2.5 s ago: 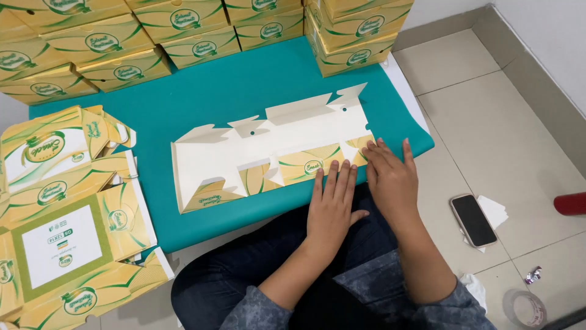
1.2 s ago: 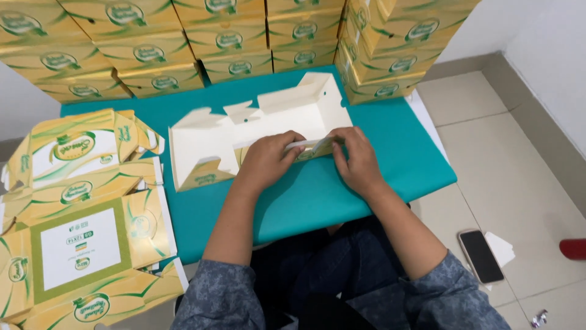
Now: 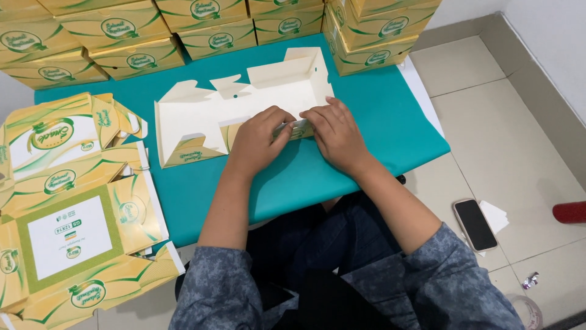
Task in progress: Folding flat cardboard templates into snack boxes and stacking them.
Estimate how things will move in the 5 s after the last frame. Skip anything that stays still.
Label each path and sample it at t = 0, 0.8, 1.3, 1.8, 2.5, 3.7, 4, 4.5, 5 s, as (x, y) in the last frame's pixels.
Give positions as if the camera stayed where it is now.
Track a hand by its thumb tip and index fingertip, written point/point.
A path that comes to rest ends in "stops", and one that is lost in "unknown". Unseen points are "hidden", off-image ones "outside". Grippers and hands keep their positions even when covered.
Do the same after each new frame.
yellow snack box (cardboard template): (245, 112) (246, 122) (240, 123) (241, 123) (241, 118) (243, 115) (246, 115) (253, 101) (253, 101)
left hand: (292, 125)/(292, 126) (294, 129)/(293, 131) (294, 131)/(292, 132) (280, 114)/(282, 97) (251, 187)/(204, 171) (222, 162)/(192, 141) (233, 150)/(222, 145) (261, 141)/(266, 140) (269, 136)/(268, 133)
right hand: (311, 120)/(300, 110) (317, 119)/(308, 115) (299, 129)/(297, 119) (309, 122)/(301, 116) (309, 118)/(298, 113) (310, 130)/(302, 126) (301, 131)/(302, 125) stops

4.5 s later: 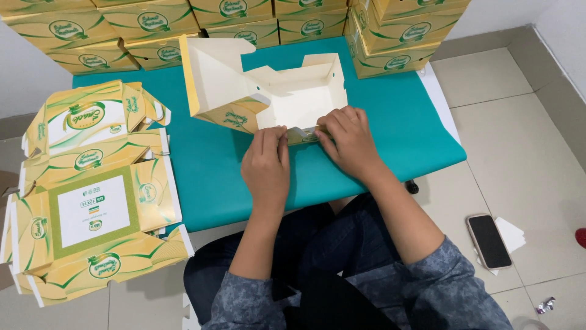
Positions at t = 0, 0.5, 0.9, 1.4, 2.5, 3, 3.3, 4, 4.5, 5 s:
yellow snack box (cardboard template): (275, 94) (274, 95) (272, 95) (298, 92) (284, 126) (297, 98) (297, 92) (296, 93) (284, 94) (290, 91)
left hand: (279, 133)/(284, 132) (287, 129)/(287, 126) (289, 126)/(291, 131) (300, 135)/(305, 130) (300, 193)/(263, 161) (259, 154)/(269, 126) (283, 140)/(275, 138) (284, 143)/(280, 141) stops
right hand: (315, 131)/(317, 124) (317, 127)/(318, 126) (317, 126)/(317, 125) (320, 132)/(314, 123) (302, 186)/(294, 162) (316, 123)/(314, 102) (321, 129)/(321, 124) (315, 133)/(310, 130) (303, 136)/(296, 126) (300, 138)/(291, 128)

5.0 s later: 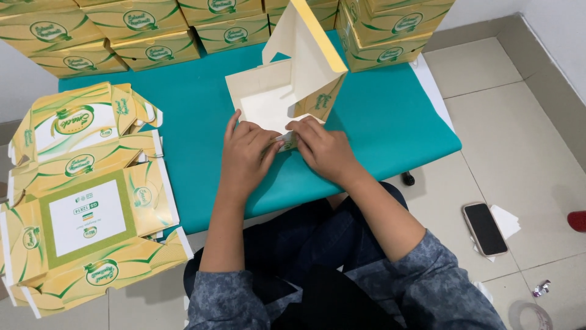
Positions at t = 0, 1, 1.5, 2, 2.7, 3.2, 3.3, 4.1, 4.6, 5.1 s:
yellow snack box (cardboard template): (284, 87) (273, 98) (271, 99) (270, 96) (270, 99) (275, 109) (284, 112) (290, 122) stops
left hand: (284, 141)/(280, 137) (263, 136)/(256, 137) (271, 139)/(264, 141) (277, 143)/(271, 143) (250, 133)/(248, 119) (240, 128)/(223, 90) (243, 128)/(231, 88) (251, 137)/(232, 98) (248, 139)/(231, 100) (247, 141)/(232, 102)
right hand: (297, 135)/(286, 125) (291, 143)/(280, 126) (289, 144)/(280, 128) (288, 144)/(278, 129) (302, 129)/(295, 124) (306, 117)/(322, 102) (307, 102)/(324, 94) (334, 95)/(323, 74) (335, 95)/(324, 78) (334, 97)/(324, 79)

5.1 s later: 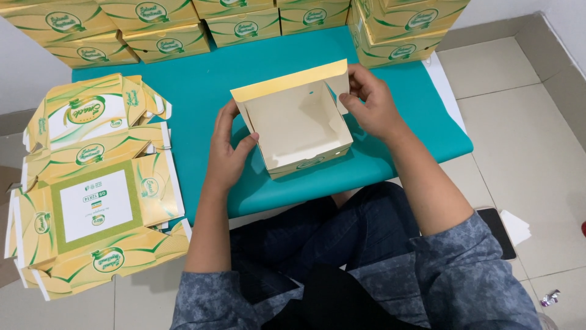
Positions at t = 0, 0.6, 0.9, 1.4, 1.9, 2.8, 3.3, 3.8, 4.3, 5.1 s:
yellow snack box (cardboard template): (296, 119) (298, 124) (293, 120) (299, 128) (298, 121) (303, 116) (302, 114) (301, 114) (301, 114) (186, 126)
left hand: (255, 136)/(241, 96) (258, 135)/(242, 95) (251, 138)/(250, 106) (260, 158)/(254, 148) (258, 150)/(258, 154) (262, 148)/(262, 149) (261, 146)/(260, 149) (262, 145)/(259, 154) (264, 143)/(253, 125) (156, 181)/(143, 162)
right hand: (344, 94)/(335, 75) (342, 112)/(332, 75) (335, 119)/(324, 88) (358, 138)/(349, 113) (348, 139)/(349, 131) (354, 131)/(349, 130) (353, 135)/(349, 135) (351, 137)/(349, 136) (342, 139)/(349, 134) (248, 164)/(226, 158)

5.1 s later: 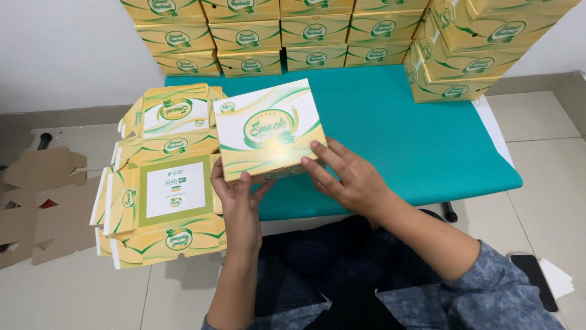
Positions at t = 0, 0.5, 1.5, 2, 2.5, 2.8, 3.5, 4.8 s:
yellow snack box (cardboard template): (269, 131) outside outside outside hidden hidden hidden hidden
flat yellow cardboard box template: (174, 168) (174, 168) (174, 168) (174, 168) (174, 168) (174, 168) (173, 149) (340, 148)
left hand: (242, 173)/(224, 157) outside outside outside (193, 250)/(187, 188) (178, 251)/(180, 208) (143, 207)/(133, 211) (349, 200)/(365, 209)
right hand: (314, 169)/(303, 160) (333, 174)/(328, 148) (330, 170)/(330, 143) (328, 168)/(329, 141) (333, 159)/(333, 134) (333, 160)/(333, 134) (332, 164)/(335, 136) (391, 239)/(385, 198)

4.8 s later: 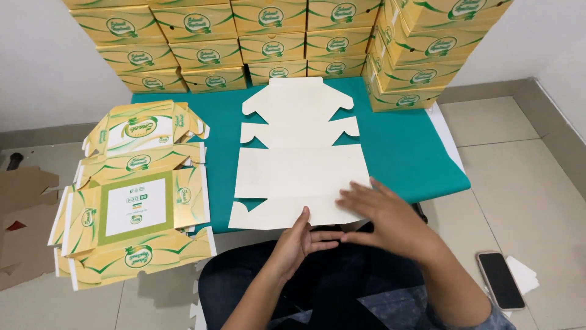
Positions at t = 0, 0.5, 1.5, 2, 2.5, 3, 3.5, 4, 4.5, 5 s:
flat yellow cardboard box template: (298, 156) (299, 143) (300, 142) (301, 142) (302, 141) (300, 139) (309, 150) stops
left hand: (303, 206)/(323, 214) (324, 217)/(306, 179) (308, 228)/(289, 184) (306, 221)/(288, 184) (308, 225)/(289, 185) (313, 221)/(290, 178) (323, 201)/(299, 167) (329, 215)/(299, 170) (308, 224)/(276, 179) (309, 226)/(286, 180)
right hand: (343, 242)/(337, 203) (345, 169)/(341, 148) (300, 207)/(312, 180) (345, 195)/(349, 172) (328, 193)/(318, 174) (335, 173)/(326, 165) (319, 136)/(314, 134) (307, 192)/(301, 168) (352, 199)/(354, 173) (296, 201)/(287, 174)

